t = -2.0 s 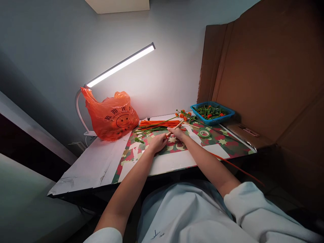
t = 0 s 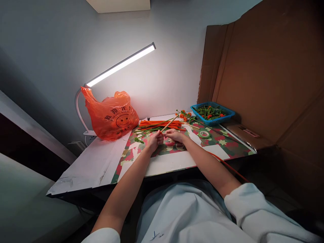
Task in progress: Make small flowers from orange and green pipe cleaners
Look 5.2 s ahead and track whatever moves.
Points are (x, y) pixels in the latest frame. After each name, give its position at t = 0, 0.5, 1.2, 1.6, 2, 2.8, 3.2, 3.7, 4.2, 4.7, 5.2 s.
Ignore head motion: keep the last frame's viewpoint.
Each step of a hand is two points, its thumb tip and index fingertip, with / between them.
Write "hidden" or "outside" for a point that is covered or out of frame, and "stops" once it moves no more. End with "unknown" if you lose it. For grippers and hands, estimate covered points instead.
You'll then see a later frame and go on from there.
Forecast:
thin wooden stick: (169, 124) (174, 129) (176, 135) (176, 134) (176, 133) (167, 121) (171, 124) (172, 125) stops
orange pipe cleaner: (209, 152) (215, 158) (201, 137) (195, 127) (171, 119) (195, 131) (196, 131) (196, 131) (200, 130) stops
left hand: (161, 128)/(157, 137) (164, 133)/(158, 139) (165, 137)/(158, 141) (165, 136)/(158, 141) (166, 135)/(159, 139) (158, 126)/(155, 135) (164, 131)/(162, 138) (163, 136)/(164, 135) (166, 138)/(166, 139) (167, 139)/(166, 139) (168, 141)/(166, 141)
right hand: (162, 135)/(167, 137) (163, 133)/(168, 134) (171, 123)/(173, 126) (170, 122)/(174, 124) (166, 120)/(172, 119) (171, 136)/(175, 136) (164, 132)/(164, 131) (164, 132)/(166, 132) (164, 135)/(166, 135) (165, 137)/(166, 137) (166, 138)/(168, 137)

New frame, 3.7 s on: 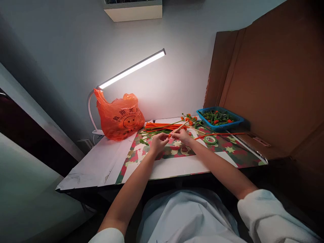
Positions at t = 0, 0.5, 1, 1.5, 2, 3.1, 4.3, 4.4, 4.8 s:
left hand: (168, 139)/(169, 138) (171, 142)/(171, 142) (172, 143)/(171, 143) (173, 144)/(171, 144) (173, 144)/(170, 144) (172, 137)/(170, 136) (170, 134)/(169, 142) (170, 134)/(169, 142) (172, 137)/(169, 143)
right hand: (169, 135)/(171, 135) (169, 138)/(171, 138) (171, 140)/(172, 140) (171, 141)/(173, 141) (172, 142)/(172, 141) (172, 135)/(171, 135) (171, 140)/(171, 138) stops

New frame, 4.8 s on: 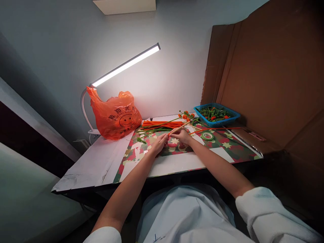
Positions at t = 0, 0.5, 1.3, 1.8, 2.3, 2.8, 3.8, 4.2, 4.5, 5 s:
left hand: (169, 134)/(167, 141) (168, 133)/(164, 139) (168, 136)/(169, 136) (170, 136)/(169, 138) (170, 134)/(171, 139) (170, 136)/(169, 136) (170, 136)/(168, 140) (168, 134)/(170, 139) (170, 138)/(169, 133) (171, 136)/(169, 138)

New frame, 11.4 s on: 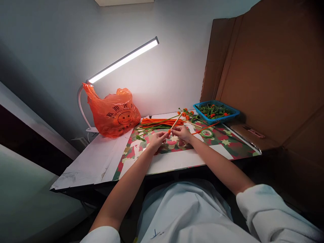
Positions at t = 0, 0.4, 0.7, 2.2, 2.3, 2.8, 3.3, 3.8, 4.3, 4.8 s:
thin wooden stick: (175, 123) (176, 124) (176, 124) (177, 124) (178, 124) (179, 125) (180, 126) (177, 128) (172, 127) (178, 145)
orange pipe cleaner: (194, 133) (195, 133) (194, 133) (194, 133) (195, 133) (194, 133) (195, 133) (193, 134) (194, 134) (186, 129)
left hand: (170, 133)/(169, 136) (170, 133)/(171, 133) (168, 135)/(168, 133) (168, 131)/(169, 138) (171, 135)/(170, 134) (167, 133)/(167, 133) (169, 134)/(167, 135) (170, 136)/(169, 135) (165, 134)/(163, 136) (167, 141)/(165, 143)
right hand: (170, 131)/(170, 134) (171, 129)/(172, 132) (171, 129)/(172, 131) (170, 131)/(171, 131) (171, 130)/(172, 130) (172, 129)/(173, 130) (171, 131)/(172, 132) (168, 135)/(170, 136) (169, 137)/(172, 139) (174, 133)/(177, 135)

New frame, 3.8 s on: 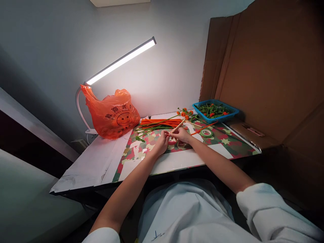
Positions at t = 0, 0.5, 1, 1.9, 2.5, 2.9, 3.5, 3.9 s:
thin wooden stick: (177, 128) (172, 127) (178, 145) (172, 127) (174, 132) (177, 139) (175, 136) (176, 131)
orange pipe cleaner: (193, 134) (194, 133) (185, 129) (186, 137) (190, 137) (192, 136) (191, 134) (192, 136)
left hand: (170, 136)/(168, 135) (164, 134)/(162, 136) (167, 141)/(165, 143) (164, 131)/(162, 137) (167, 134)/(165, 138) (168, 137)/(165, 141) (170, 138)/(168, 142) (168, 133)/(167, 139)
right hand: (168, 135)/(170, 136) (169, 137)/(172, 139) (173, 133)/(177, 135) (171, 140)/(176, 144) (171, 143)/(176, 145) (172, 138)/(176, 140) (172, 138)/(174, 141) (172, 139)/(171, 141)

